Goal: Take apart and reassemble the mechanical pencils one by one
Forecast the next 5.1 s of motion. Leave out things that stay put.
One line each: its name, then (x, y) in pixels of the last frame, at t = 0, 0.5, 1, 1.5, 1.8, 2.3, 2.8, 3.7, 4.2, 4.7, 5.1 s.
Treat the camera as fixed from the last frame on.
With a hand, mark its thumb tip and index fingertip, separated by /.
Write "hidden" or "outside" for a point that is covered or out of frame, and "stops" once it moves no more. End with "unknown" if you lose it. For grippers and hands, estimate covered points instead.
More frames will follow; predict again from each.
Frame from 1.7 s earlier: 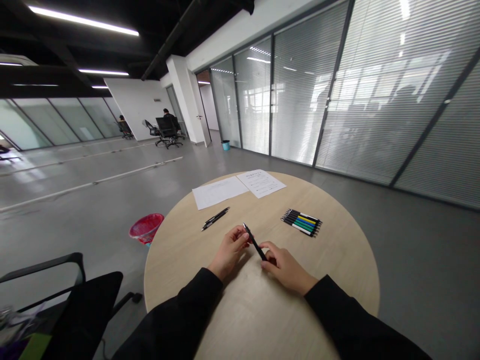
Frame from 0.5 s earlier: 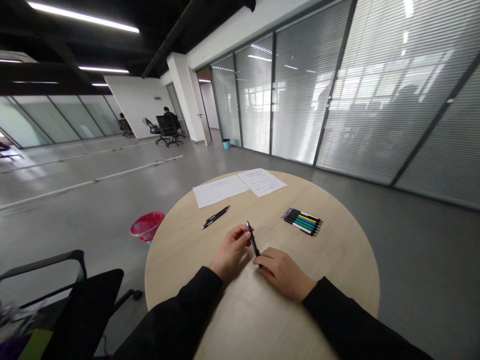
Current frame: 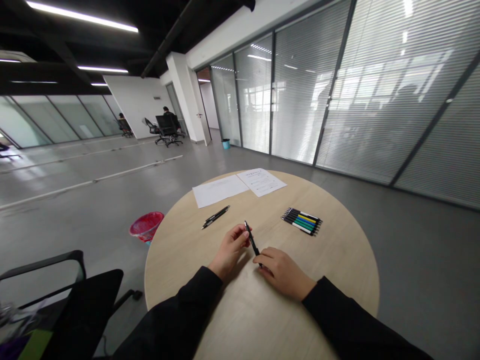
black mechanical pencil: (253, 243) (253, 243) (253, 243) (252, 240) (252, 237) (268, 231) (295, 229) stops
left hand: (251, 234)/(251, 232) (252, 235)/(253, 233) (251, 234)/(252, 234) (247, 231)/(247, 230) (247, 231)/(248, 230) (249, 240)/(247, 229) (248, 248)/(251, 242) (248, 248)/(251, 240) (248, 248)/(250, 240) (246, 246)/(249, 240) (219, 229)/(217, 221)
right hand: (260, 269)/(254, 267) (259, 270)/(256, 270) (259, 269)/(255, 268) (264, 263)/(257, 244) (265, 254)/(260, 249) (283, 241)/(286, 246) (308, 236)/(310, 241) (307, 235)/(308, 238) (308, 234)/(308, 237) (308, 233)/(308, 233) (288, 245)/(287, 249)

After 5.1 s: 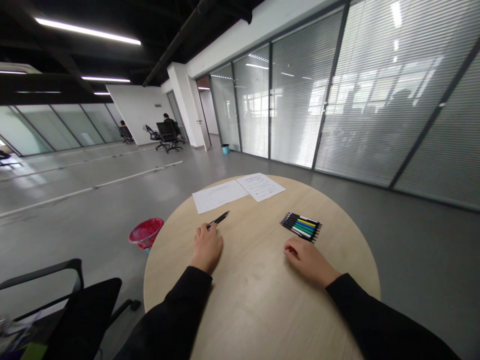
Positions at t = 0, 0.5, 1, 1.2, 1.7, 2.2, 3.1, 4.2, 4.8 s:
black mechanical pencil with white label: (218, 219) (222, 223) (242, 237) (249, 238) (253, 237) (256, 235) stops
left hand: (220, 235)/(217, 226) (219, 237)/(222, 236) (250, 250)/(252, 248) (252, 250)/(258, 241) (236, 240)/(238, 230) (240, 236)/(241, 234) stops
right hand: (288, 250)/(288, 255) (266, 252)/(265, 256) (264, 256)/(260, 251) (261, 255)/(259, 245) (269, 240)/(265, 241) (275, 238)/(270, 236) (276, 235)/(276, 233) stops

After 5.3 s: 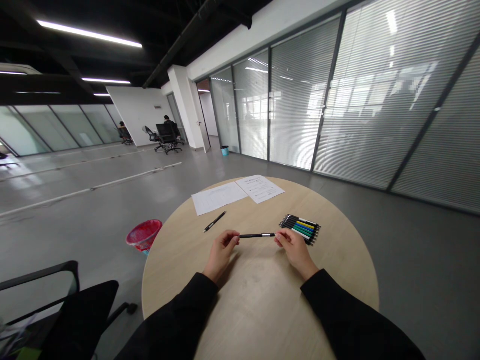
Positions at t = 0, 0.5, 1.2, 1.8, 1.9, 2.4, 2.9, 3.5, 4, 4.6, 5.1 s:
left hand: (239, 238)/(239, 236) (240, 238)/(239, 236) (240, 238)/(240, 237) (239, 237)/(239, 237) (239, 236)/(239, 237) (240, 237)/(240, 237) (241, 238)/(240, 237) (242, 239)/(240, 238) (243, 240)/(242, 240) (243, 241)/(240, 253) (245, 241)/(240, 255)

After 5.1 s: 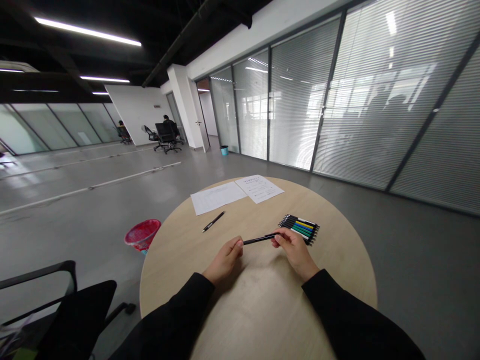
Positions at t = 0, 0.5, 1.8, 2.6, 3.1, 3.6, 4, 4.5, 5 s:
left hand: (243, 241)/(239, 255) (242, 238)/(237, 253) (249, 248)/(242, 263) (246, 244)/(241, 258) (246, 251)/(246, 259) (247, 247)/(242, 260) (242, 240)/(238, 256) (239, 238)/(239, 256) (242, 243)/(240, 242)

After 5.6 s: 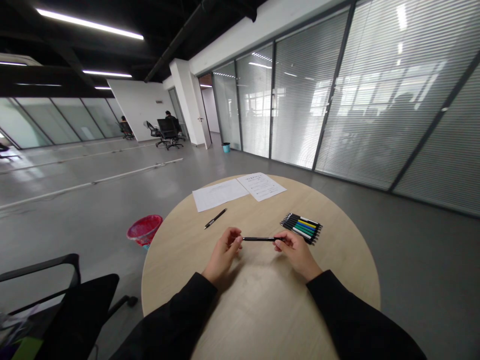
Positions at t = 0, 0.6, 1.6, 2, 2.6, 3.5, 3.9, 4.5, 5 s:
black mechanical pencil with white label: (261, 239) (261, 240) (261, 239) (261, 238) (262, 237) (262, 238) (262, 238) (266, 235) (270, 235)
left hand: (242, 238)/(241, 238) (243, 237)/(242, 246) (240, 235)/(242, 248) (243, 239)/(241, 239) (241, 236)/(240, 239) (245, 242)/(243, 240) (244, 240)/(244, 237) (242, 240)/(239, 243) (244, 246)/(246, 247)

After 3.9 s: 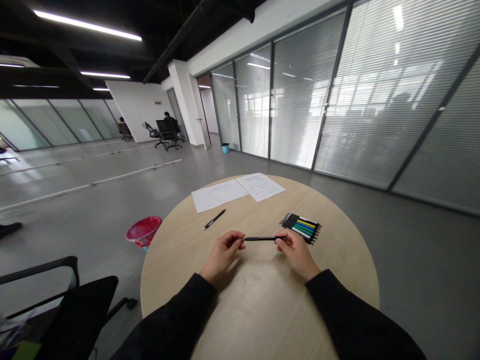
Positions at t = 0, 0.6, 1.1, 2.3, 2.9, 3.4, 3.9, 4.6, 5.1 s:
thin inner lead tube: hidden (245, 234) (248, 233) (246, 241) (246, 237) (235, 227) (239, 230) (246, 235) (254, 243)
left hand: (243, 240)/(243, 238) (241, 241)/(238, 244) (244, 247)/(246, 248) (245, 242)/(246, 245) (237, 238)/(238, 242) (226, 232)/(226, 235) (230, 234)/(230, 238) (237, 238)/(236, 244) (242, 244)/(242, 249)
right hand: (276, 239)/(276, 239) (278, 237)/(279, 237) (281, 237)/(282, 236) (278, 242)/(278, 241) (282, 237)/(283, 236) (282, 240)/(280, 239) (275, 251)/(270, 250) (274, 252)/(270, 253) (276, 245)/(273, 241)

